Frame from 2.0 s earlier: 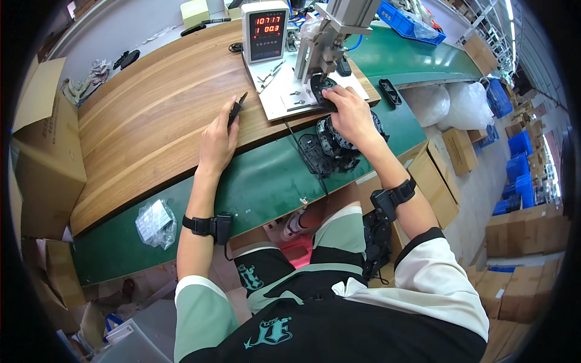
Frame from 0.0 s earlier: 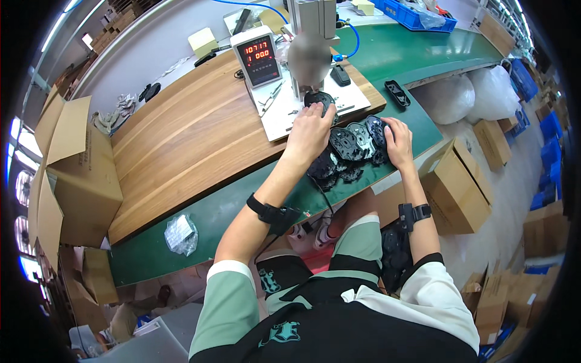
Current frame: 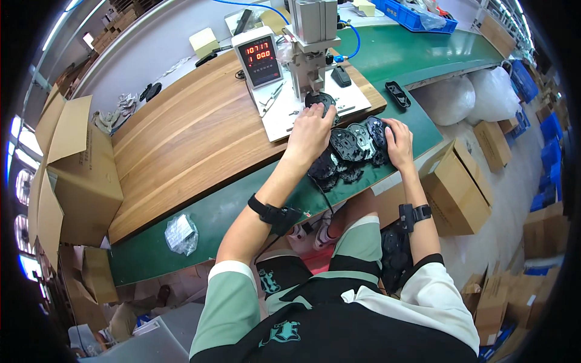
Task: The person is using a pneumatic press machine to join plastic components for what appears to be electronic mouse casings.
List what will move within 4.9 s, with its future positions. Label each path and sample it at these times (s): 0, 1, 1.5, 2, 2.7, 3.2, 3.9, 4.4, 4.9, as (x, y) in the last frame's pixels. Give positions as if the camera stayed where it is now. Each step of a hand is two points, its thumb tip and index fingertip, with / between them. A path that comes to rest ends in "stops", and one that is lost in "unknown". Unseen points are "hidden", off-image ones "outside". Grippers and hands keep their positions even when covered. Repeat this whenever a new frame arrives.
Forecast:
black plastic mouse base: (377, 130) (376, 131) (377, 130) (377, 130) (386, 156) (407, 171) (401, 180) (397, 180) (390, 180)
black plastic mouse base: (320, 104) (320, 106) (320, 106) (324, 104) (350, 157) hidden hidden hidden hidden
bunch of black plastic mouse bases: (343, 152) (343, 152) (343, 152) (343, 152) (345, 164) (352, 174) (352, 168) (361, 178) (368, 189)
left hand: (323, 126)/(329, 110) (319, 124)/(325, 112) (318, 124)/(325, 111) (322, 123)/(335, 107) (348, 197)/(359, 162) (347, 202)/(367, 174) (345, 194)/(357, 159) (346, 202)/(365, 175) (351, 217)/(368, 188)
right hand: (387, 128)/(384, 120) (383, 131)/(384, 121) (382, 131)/(384, 122) (382, 131)/(383, 121) (378, 187)/(377, 170) (406, 181)/(413, 174) (397, 189)/(401, 186) (392, 190)/(396, 187) (397, 195)/(387, 184)

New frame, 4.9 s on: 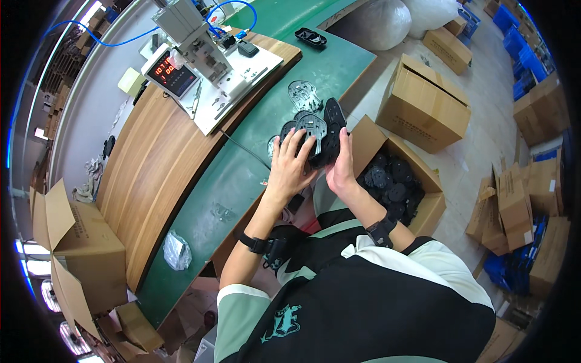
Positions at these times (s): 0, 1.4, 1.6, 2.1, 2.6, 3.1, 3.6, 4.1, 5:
bunch of black plastic mouse bases: (307, 136) (391, 174) (404, 189) (411, 195) (381, 188) stops
black plastic mouse base: (304, 95) (304, 95) (304, 95) (304, 95) (345, 122) hidden hidden hidden hidden
left hand: (312, 169)/(313, 135) (381, 199)/(398, 173) (398, 207)/(412, 184) (401, 174)/(408, 152) (361, 144)/(365, 133) (346, 203)/(355, 188) (168, 253)/(156, 247) (194, 253)/(183, 249) (213, 256)/(191, 245)
right hand: (346, 129)/(335, 124) (404, 176)/(391, 170) (416, 193)/(409, 187) (419, 194)/(415, 192) (414, 165)/(407, 160) (419, 179)/(415, 177) (358, 155)/(354, 135) (191, 217)/(184, 209) (140, 237)/(147, 233)

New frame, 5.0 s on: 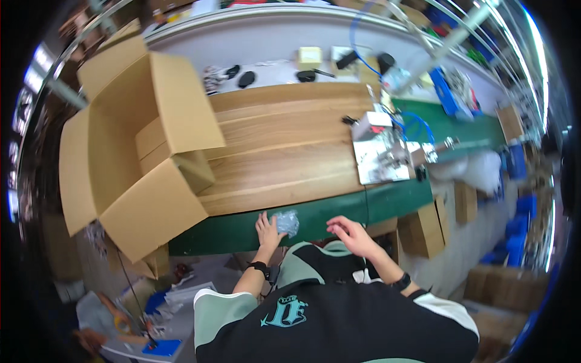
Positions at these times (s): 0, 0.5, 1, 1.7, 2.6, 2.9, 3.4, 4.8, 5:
black plastic mouse base: (246, 80) (246, 80) (246, 80) (246, 80) (278, 121) (284, 147) stops
black plastic mouse base: (306, 76) (306, 76) (306, 76) (306, 76) (306, 76) (309, 74) (309, 81) (376, 229) (393, 231)
left hand: (285, 233)/(274, 216) (280, 234)/(269, 218) (275, 237)/(274, 216) (254, 167)/(243, 151) (255, 171)/(244, 153) unknown
right hand: (335, 227)/(330, 223) (365, 242)/(360, 242) (362, 242)/(356, 240) (281, 101)/(282, 96) (269, 122)/(275, 108) (299, 80)/(313, 77) (305, 75)/(319, 75) (378, 238)/(379, 233) (393, 238)/(395, 235)

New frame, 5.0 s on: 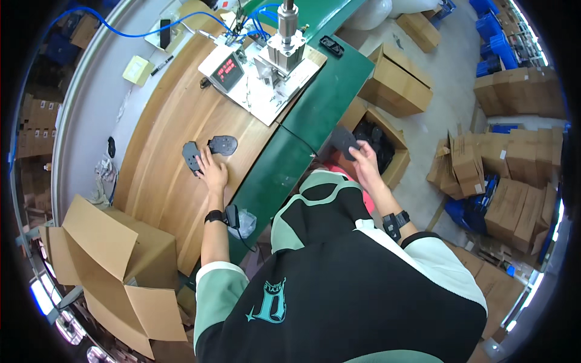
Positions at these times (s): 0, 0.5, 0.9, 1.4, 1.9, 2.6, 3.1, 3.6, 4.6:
black plastic mouse base: (344, 142) (328, 82) (330, 74) (292, 80) (279, 74) (281, 81) (283, 85) (282, 84) (290, 82)
black plastic mouse base: (223, 145) (228, 150) (227, 150) (232, 140) (235, 145) (238, 149) (237, 153) (243, 154) (255, 139)
left hand: (221, 161)/(206, 145) (234, 161)/(226, 165) (237, 161)/(224, 158) (249, 150)/(237, 144) (246, 154)/(240, 146) (247, 159)/(241, 150) (243, 165)/(235, 155) (248, 165)/(244, 156) (262, 156)/(262, 143)
right hand: (350, 147)/(351, 141) (329, 91)/(332, 86) (328, 79)/(332, 77) (301, 83)/(295, 81) (289, 75)/(279, 73) (293, 87)/(281, 82) (291, 93)/(283, 90) (292, 92)/(283, 88) (298, 90)/(289, 85)

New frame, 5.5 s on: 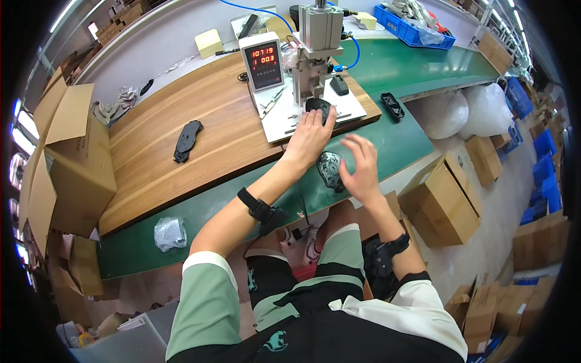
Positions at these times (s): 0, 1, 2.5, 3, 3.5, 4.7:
black plastic mouse base: (187, 141) (192, 139) (242, 139) (291, 122) (317, 111) (316, 114)
black plastic mouse base: (318, 111) (315, 114) (313, 112) (335, 125) (357, 152) hidden
black plastic mouse base: hidden hidden (206, 155) (206, 155) (206, 155) (241, 139)
left hand: (317, 129)/(328, 107) (202, 134)/(185, 121) (242, 147)/(236, 131) (285, 141)/(295, 122) (313, 126)/(321, 109) (240, 158)/(237, 143)
right hand: (341, 162)/(340, 141) (331, 126)/(320, 115) (333, 126)/(320, 113) (345, 138)/(337, 122) (355, 159)/(353, 136) (330, 131)/(319, 116)

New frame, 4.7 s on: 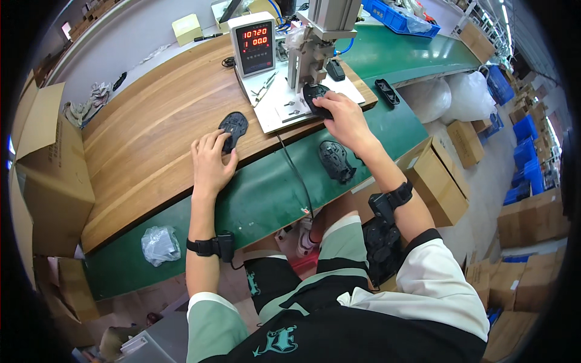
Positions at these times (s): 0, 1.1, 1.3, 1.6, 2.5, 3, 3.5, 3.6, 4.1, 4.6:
black plastic mouse base: (318, 100) (316, 97) (316, 98) (316, 97) (304, 159) stops
black plastic mouse base: (232, 130) (230, 134) (229, 135) (228, 133) (244, 142) (319, 96) (319, 99) (319, 98) (319, 99) (323, 96)
left hand: (231, 151)/(226, 134) (234, 143)/(226, 131) (230, 142)/(224, 127) (225, 147)/(226, 130) (239, 148)/(238, 135) (223, 142)/(226, 133) (227, 144)/(229, 136) stops
right hand: (329, 118)/(317, 102) (330, 116)/(316, 101) (329, 116)/(316, 101) (330, 113)/(317, 100) (260, 147)/(246, 132) (333, 109)/(321, 97) (333, 115)/(321, 101) (332, 115)/(320, 101) (332, 112)/(321, 97) (338, 111)/(326, 95)

